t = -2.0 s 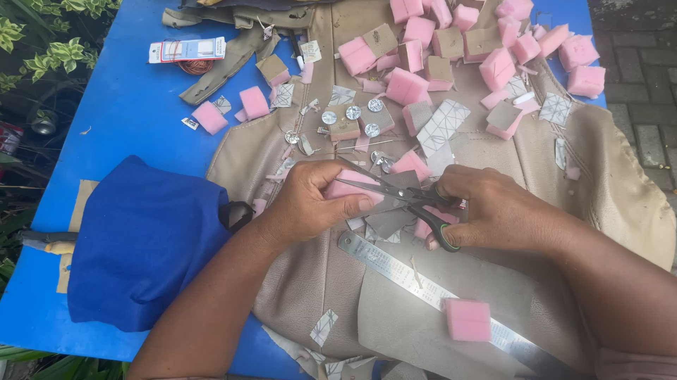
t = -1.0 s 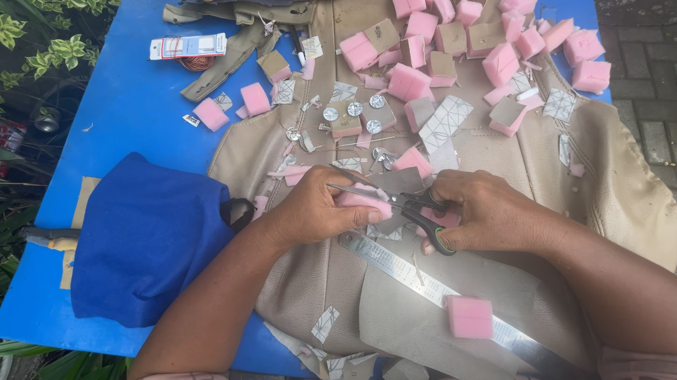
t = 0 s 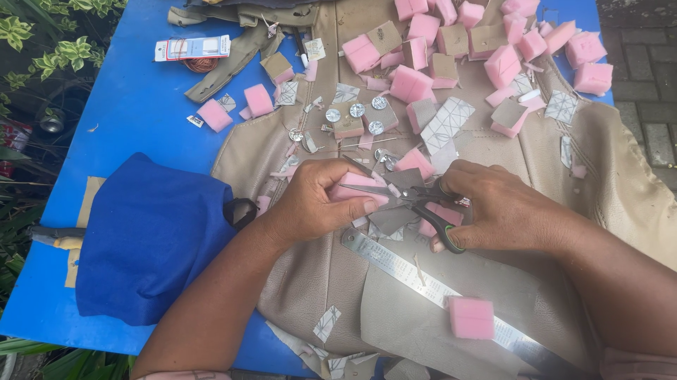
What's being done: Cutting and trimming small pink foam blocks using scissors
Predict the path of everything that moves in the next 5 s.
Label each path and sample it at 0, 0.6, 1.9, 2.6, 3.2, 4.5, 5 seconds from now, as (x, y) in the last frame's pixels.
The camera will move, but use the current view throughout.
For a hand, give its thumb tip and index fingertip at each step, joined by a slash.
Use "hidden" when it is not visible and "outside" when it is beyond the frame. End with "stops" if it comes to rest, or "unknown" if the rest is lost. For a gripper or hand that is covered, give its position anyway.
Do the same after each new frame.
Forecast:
black-handled scissors: (405, 195) (413, 175) (414, 192) (417, 182) (409, 194) (402, 189) (400, 188)
long pink foam block: (359, 191) (358, 190) (399, 221) (352, 172) (349, 188) (357, 200) (354, 201)
left hand: (381, 205)/(373, 193) (376, 204)/(378, 183) (403, 231)/(387, 200) (366, 181)/(369, 156) (367, 189)/(370, 181) (369, 182)/(371, 191) (366, 182)/(368, 193)
right hand: (440, 243)/(458, 207) (432, 215)/(450, 203) (414, 223)/(421, 215) (448, 229)/(461, 202) (448, 231)/(463, 216) (426, 224)/(442, 210) (433, 219)/(449, 212)

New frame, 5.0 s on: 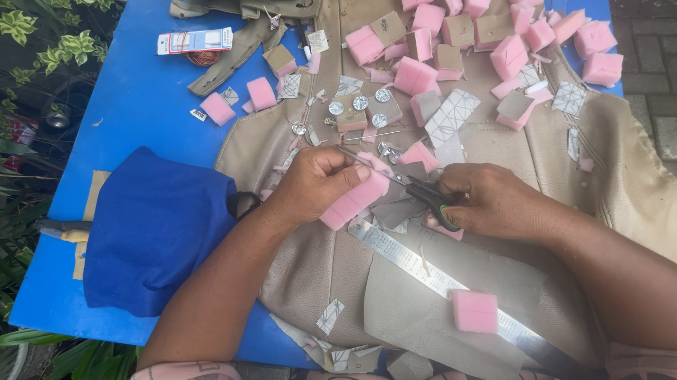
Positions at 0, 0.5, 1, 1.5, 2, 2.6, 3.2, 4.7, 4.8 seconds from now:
black-handled scissors: (402, 180) (403, 182) (405, 183) (405, 184) (408, 175) (417, 178) (419, 160) (410, 180) (415, 168)
long pink foam block: (355, 193) (365, 191) (363, 197) (368, 182) (368, 175) (356, 181) (329, 162) (362, 202) (365, 189)
thin pink foam offcut: hidden hidden (378, 167) (376, 165) (377, 153) (391, 148) (397, 138) (381, 155) (394, 141)
left hand: (367, 174)/(369, 185) (368, 179)/(368, 187) (368, 170)/(376, 174) (359, 168)/(352, 185) (362, 160)/(366, 170) (351, 169)/(363, 154) (316, 149)/(330, 134) (364, 199)/(384, 193) (360, 183)/(375, 175)
right hand: (435, 212)/(451, 205) (423, 218)/(438, 211) (419, 229)/(443, 210) (423, 223)/(444, 202) (426, 213)/(446, 207) (442, 234)/(454, 217) (446, 216)/(448, 196) (426, 219)/(441, 198) (429, 216)/(444, 194)

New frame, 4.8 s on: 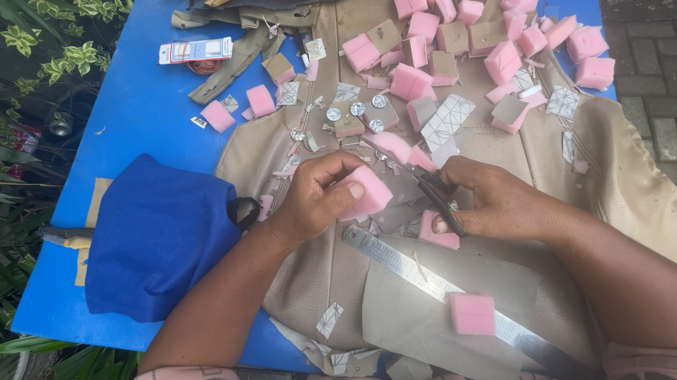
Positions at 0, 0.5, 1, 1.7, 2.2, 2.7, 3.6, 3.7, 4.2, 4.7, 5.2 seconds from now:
black-handled scissors: (413, 172) (405, 184) (402, 182) (407, 169) (405, 163) (400, 191) (426, 182) (430, 171) (437, 147) (419, 178) (420, 185)
long pink foam block: (363, 193) (359, 178) (358, 181) (381, 223) (352, 177) (366, 219) (385, 206) (395, 188) (397, 197) (385, 193) (359, 171)
thin pink foam offcut: (391, 146) (384, 162) (380, 160) (382, 145) (237, 136) (253, 148) stops
left hand: (357, 187)/(372, 179) (364, 176)/(360, 168) (361, 174)/(353, 173) (385, 227)/(413, 164) (352, 179)/(346, 117) (363, 203)/(379, 180) (392, 174)/(396, 154) (397, 154)/(392, 131) (414, 194)/(406, 174) (394, 185)/(392, 162) (374, 168)/(349, 139)
right hand: (426, 219)/(441, 198) (417, 229)/(436, 204) (421, 226)/(438, 206) (430, 206)/(449, 185) (435, 196)/(452, 173) (425, 221)/(436, 195) (447, 226)/(457, 213) (439, 213)/(454, 206) (435, 196)/(447, 199) (422, 230)/(438, 212) (416, 238)/(427, 217)

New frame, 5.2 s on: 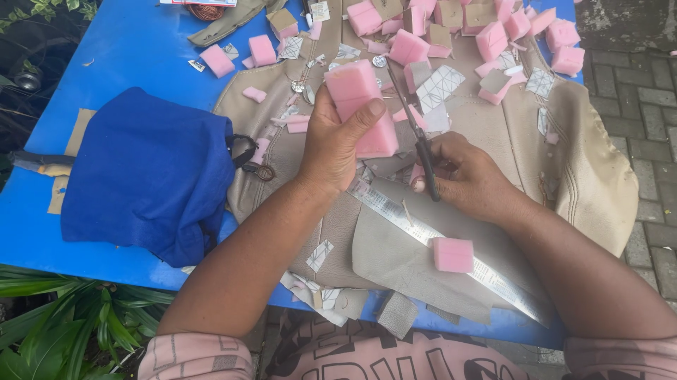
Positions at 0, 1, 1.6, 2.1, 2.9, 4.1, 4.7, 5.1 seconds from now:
long pink foam block: (362, 109) (370, 111) (377, 114) (384, 126) (352, 99) (345, 78) (355, 84) (365, 95)
left hand: (378, 103)/(355, 80) (376, 105)/(366, 88) (382, 112)/(378, 97) (390, 124)/(390, 107) (352, 87)/(343, 82) (373, 102)/(354, 74) (384, 112)/(367, 79) (392, 123)/(377, 93)
right hand: (410, 179)/(420, 166) (412, 178)/(426, 166) stops

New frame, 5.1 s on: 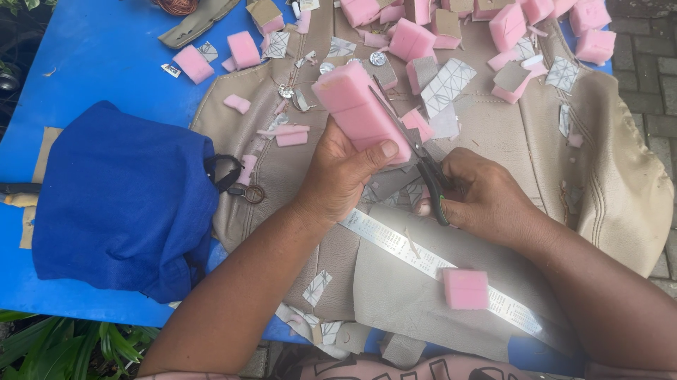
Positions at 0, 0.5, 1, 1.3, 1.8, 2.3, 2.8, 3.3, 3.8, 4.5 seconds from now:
black-handled scissors: (417, 150) (417, 151) (422, 148) (422, 147) (447, 131) (411, 147) (411, 148) (417, 145) stops
long pink foam block: (362, 114) (369, 121) (383, 134) (384, 134) (392, 137) (340, 98) (337, 100) (346, 101) (356, 106) (371, 119)
left hand: (394, 148)/(376, 110) (398, 156)/(383, 118) (408, 170)/(398, 132) (408, 169)/(399, 133) (410, 174)/(405, 133) (374, 126)/(352, 98) (375, 127)/(350, 98) (381, 128)/(358, 97) (388, 134)/(370, 105) (400, 151)/(388, 123)
right hand: (417, 198)/(437, 189) (418, 198)/(436, 189) (422, 195)/(439, 190) (422, 191)/(438, 188) (432, 181)/(443, 182) (419, 195)/(437, 180) (419, 193)/(444, 177) (419, 189)/(445, 177) (417, 193)/(443, 180) (424, 188)/(446, 184)

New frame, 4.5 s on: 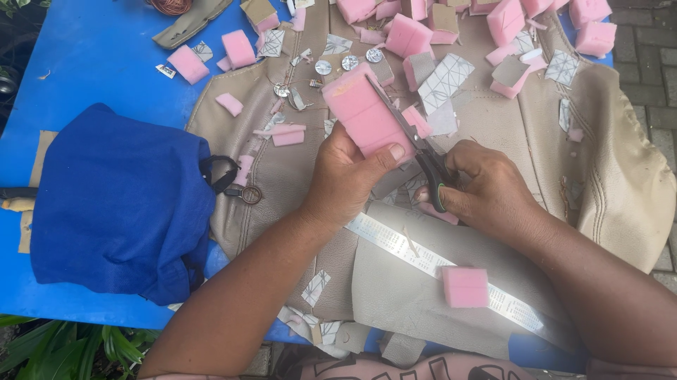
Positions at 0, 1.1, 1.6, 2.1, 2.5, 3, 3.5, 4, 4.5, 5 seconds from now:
black-handled scissors: (416, 145) (422, 143) (421, 142) (406, 168) (410, 149) (417, 140) (426, 141) (407, 153) (415, 136) (426, 132)
long pink foam block: (368, 116) (372, 131) (341, 114) (330, 106) (357, 110) (339, 105) (359, 102) (379, 108) (361, 97) (376, 112)
left hand: (398, 148)/(384, 120) (384, 144)/(376, 109) (349, 106)/(352, 95) (298, 87)/(332, 98) (354, 111)/(341, 92) (372, 122)/(351, 99) (323, 129)/(348, 85) (374, 124)/(350, 109) (358, 115)/(325, 85) (378, 131)/(365, 90)
right hand: (423, 185)/(445, 180) (418, 189)/(434, 179) (416, 188)/(434, 178) (407, 208)/(430, 191) (424, 187)/(447, 171) (420, 185)/(443, 172) (422, 182)/(443, 173) (426, 187)/(444, 176) (433, 172)/(452, 159) (437, 183)/(458, 165)

